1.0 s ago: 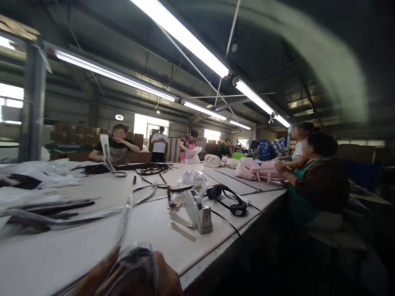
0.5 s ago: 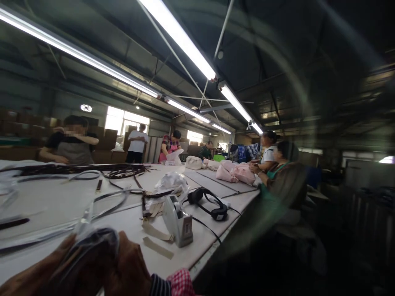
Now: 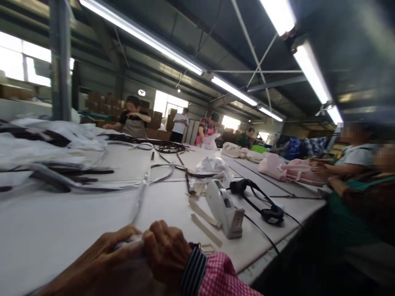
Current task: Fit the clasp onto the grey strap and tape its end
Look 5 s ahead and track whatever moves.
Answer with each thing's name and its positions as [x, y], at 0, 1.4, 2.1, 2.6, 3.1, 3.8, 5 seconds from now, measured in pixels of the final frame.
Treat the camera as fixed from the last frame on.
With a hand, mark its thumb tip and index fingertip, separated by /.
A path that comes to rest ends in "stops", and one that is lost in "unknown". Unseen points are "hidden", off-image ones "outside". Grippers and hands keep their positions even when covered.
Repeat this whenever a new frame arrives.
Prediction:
coiled grey strap with gold clasps: [131, 247] [141, 249] hidden hidden [116, 251] [117, 253] [137, 248]
small white paper strip: [206, 230] [206, 230] [198, 220] [197, 210] [139, 249] hidden hidden
left hand: [142, 246]/[141, 249] [138, 264]/[135, 264] unknown
right hand: [148, 245]/[145, 244] [151, 255]/[149, 245] [210, 232]/[208, 234] [210, 227]/[210, 229] [156, 249]/[152, 251] [134, 240]/[128, 253] [137, 266]/[138, 267]

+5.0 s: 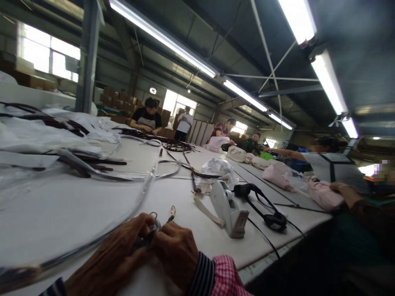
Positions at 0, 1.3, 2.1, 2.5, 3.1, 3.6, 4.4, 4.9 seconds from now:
left hand: [144, 246]/[150, 222] [149, 249]/[150, 242] [153, 248]/[155, 245] [154, 250]/[152, 246] [154, 248]/[150, 246] [151, 245]/[146, 247] [146, 259]/[146, 245] [147, 255]/[145, 246]
right hand: [150, 247]/[151, 249] [140, 244]/[152, 241] [155, 240]/[148, 246] [154, 242]/[147, 244] [153, 239]/[146, 247] [151, 242]/[147, 245] [158, 260]/[143, 252] [158, 261]/[143, 250]

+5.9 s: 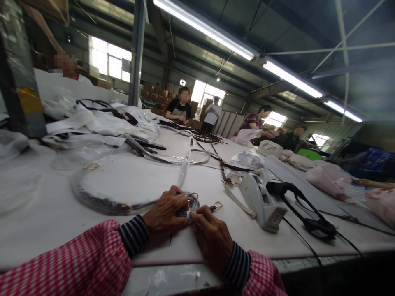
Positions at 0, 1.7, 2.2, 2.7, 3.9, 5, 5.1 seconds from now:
coiled grey strap with gold clasps: [190, 207] [188, 210] [189, 209] [188, 208] [188, 207] [185, 196] [184, 195]
small white paper strip: [188, 215] [190, 215] [191, 215] [190, 215] [190, 213] [188, 199] [187, 198]
left hand: [189, 221]/[188, 214] [189, 219]/[185, 215] [191, 218]/[186, 214] [192, 218]/[186, 214] [189, 214]/[187, 211] [188, 202]/[185, 199] [188, 202]/[185, 200]
right hand: [199, 228]/[188, 219] [265, 208]/[263, 202] [279, 203]/[283, 206] unknown

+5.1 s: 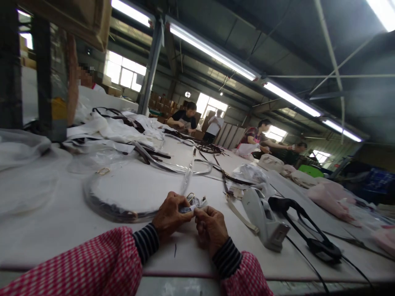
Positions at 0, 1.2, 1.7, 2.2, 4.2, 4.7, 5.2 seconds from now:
coiled grey strap with gold clasps: [190, 206] [189, 197] [189, 198] [185, 201] [192, 214] stops
small white paper strip: [193, 209] [188, 197] [189, 197] [188, 194] [197, 218] stops
right hand: [195, 207]/[199, 217] [193, 195]/[187, 206] [190, 205]/[189, 207] [195, 201]/[194, 202] unknown

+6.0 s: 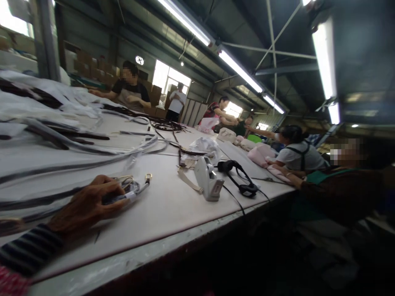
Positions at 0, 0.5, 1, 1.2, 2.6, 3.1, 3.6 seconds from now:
coiled grey strap with gold clasps: [122, 193] [123, 192] [124, 192] [123, 193] [86, 234] hidden hidden
small white paper strip: [130, 197] [131, 196] [131, 197] [130, 196] [93, 239] hidden hidden
left hand: [130, 199]/[123, 197] [130, 197]/[123, 197] [129, 199]/[123, 197] [129, 199]/[123, 197] [82, 249]/[79, 247] unknown

